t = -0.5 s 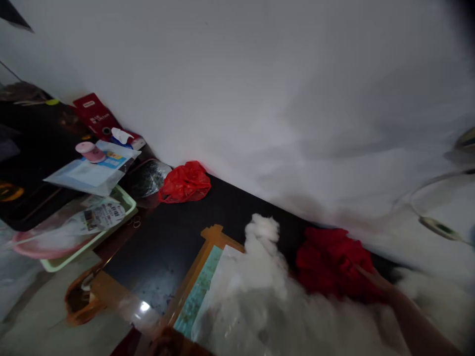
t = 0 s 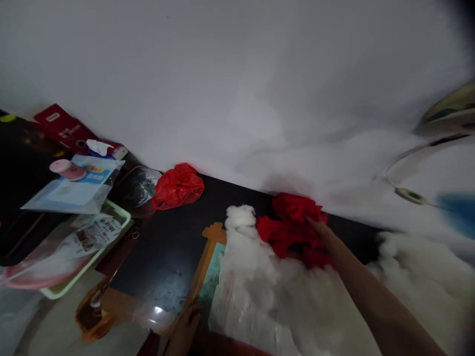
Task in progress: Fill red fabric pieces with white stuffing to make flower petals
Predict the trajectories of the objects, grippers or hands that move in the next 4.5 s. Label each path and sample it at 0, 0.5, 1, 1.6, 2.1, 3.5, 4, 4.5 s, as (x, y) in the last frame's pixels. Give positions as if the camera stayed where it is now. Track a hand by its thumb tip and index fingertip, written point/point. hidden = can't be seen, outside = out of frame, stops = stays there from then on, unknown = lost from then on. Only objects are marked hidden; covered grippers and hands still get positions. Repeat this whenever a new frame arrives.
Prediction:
small bunch of red fabric pieces: (273, 234) (273, 234) (273, 234) (274, 234) (230, 203) (229, 209) stops
left hand: (204, 313)/(203, 313) (187, 289)/(188, 287) (186, 301)/(187, 298) (167, 301)/(170, 298) (173, 314)/(174, 309) (205, 223)/(210, 216) (210, 201)/(216, 197) (210, 209)/(217, 208)

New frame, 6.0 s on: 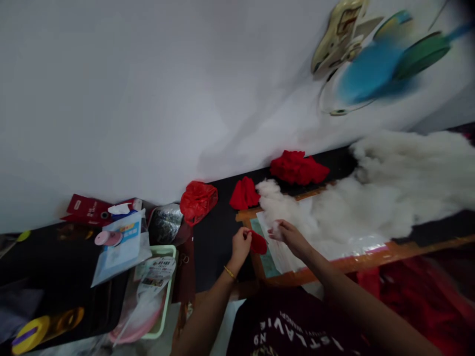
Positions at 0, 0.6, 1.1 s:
single red fabric petal: (258, 243) (268, 243) (270, 236)
tuft of white stuffing: (275, 230) (273, 244) (270, 242)
left hand: (249, 233)/(252, 233) (268, 240)/(270, 238) (264, 240)/(266, 237)
right hand: (276, 227)/(274, 227) (276, 240)/(271, 233) (271, 247)/(267, 236)

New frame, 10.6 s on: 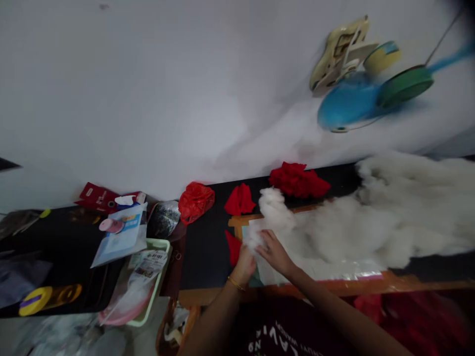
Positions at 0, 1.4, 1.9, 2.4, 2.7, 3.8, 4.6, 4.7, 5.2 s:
tuft of white stuffing: (254, 240) (258, 240) (259, 241) (260, 241) (260, 240) (265, 244) stops
left hand: (258, 238)/(256, 235) (262, 241)/(259, 236) (262, 240)/(260, 235) (267, 245)/(264, 239) (266, 244)/(263, 240) (261, 237)/(261, 237) (270, 243)/(268, 239) (265, 237)/(263, 234) (261, 234)/(259, 233)
right hand: (261, 244)/(257, 234) (274, 241)/(276, 244) (272, 236)/(273, 238) (270, 237)/(269, 233) (272, 245)/(273, 247) (279, 238)/(277, 239) (274, 236)/(272, 234) (270, 240)/(269, 236) (278, 239)/(276, 231)

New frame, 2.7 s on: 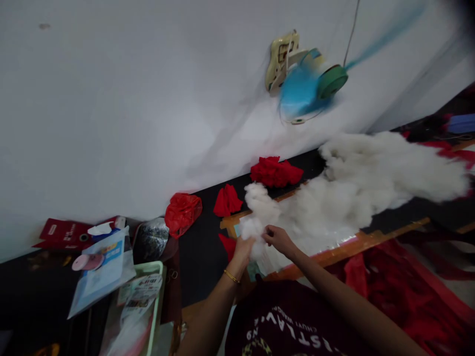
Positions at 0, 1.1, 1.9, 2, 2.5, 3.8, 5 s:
tuft of white stuffing: (252, 233) (257, 236) (259, 233) (258, 233) (258, 233) (263, 240) (264, 239)
left hand: (258, 236)/(255, 233) (252, 230)/(253, 231) (261, 234)/(259, 232) (256, 229)/(254, 228) (251, 227)/(250, 228) (258, 232)/(257, 231) (261, 240)/(258, 244)
right hand: (263, 236)/(265, 237) (269, 228)/(267, 229) (264, 227)/(262, 226) (261, 231)/(260, 228) (268, 229)/(266, 222) (267, 239)/(260, 228) (264, 230)/(260, 228)

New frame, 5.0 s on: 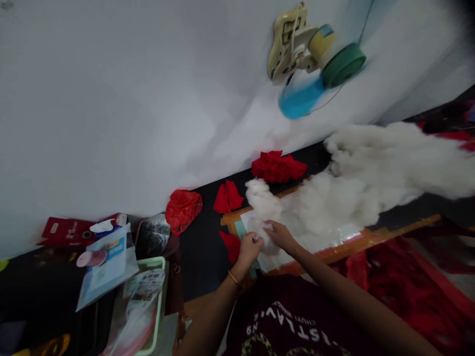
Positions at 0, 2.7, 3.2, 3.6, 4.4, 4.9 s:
tuft of white stuffing: (266, 238) (260, 231) (256, 227) (256, 232) (258, 234) (262, 237)
right hand: (265, 229)/(262, 226) (268, 233)/(264, 219) (265, 234)/(265, 222) (274, 235)/(268, 226) (276, 231)/(272, 224) (275, 232)/(274, 229)

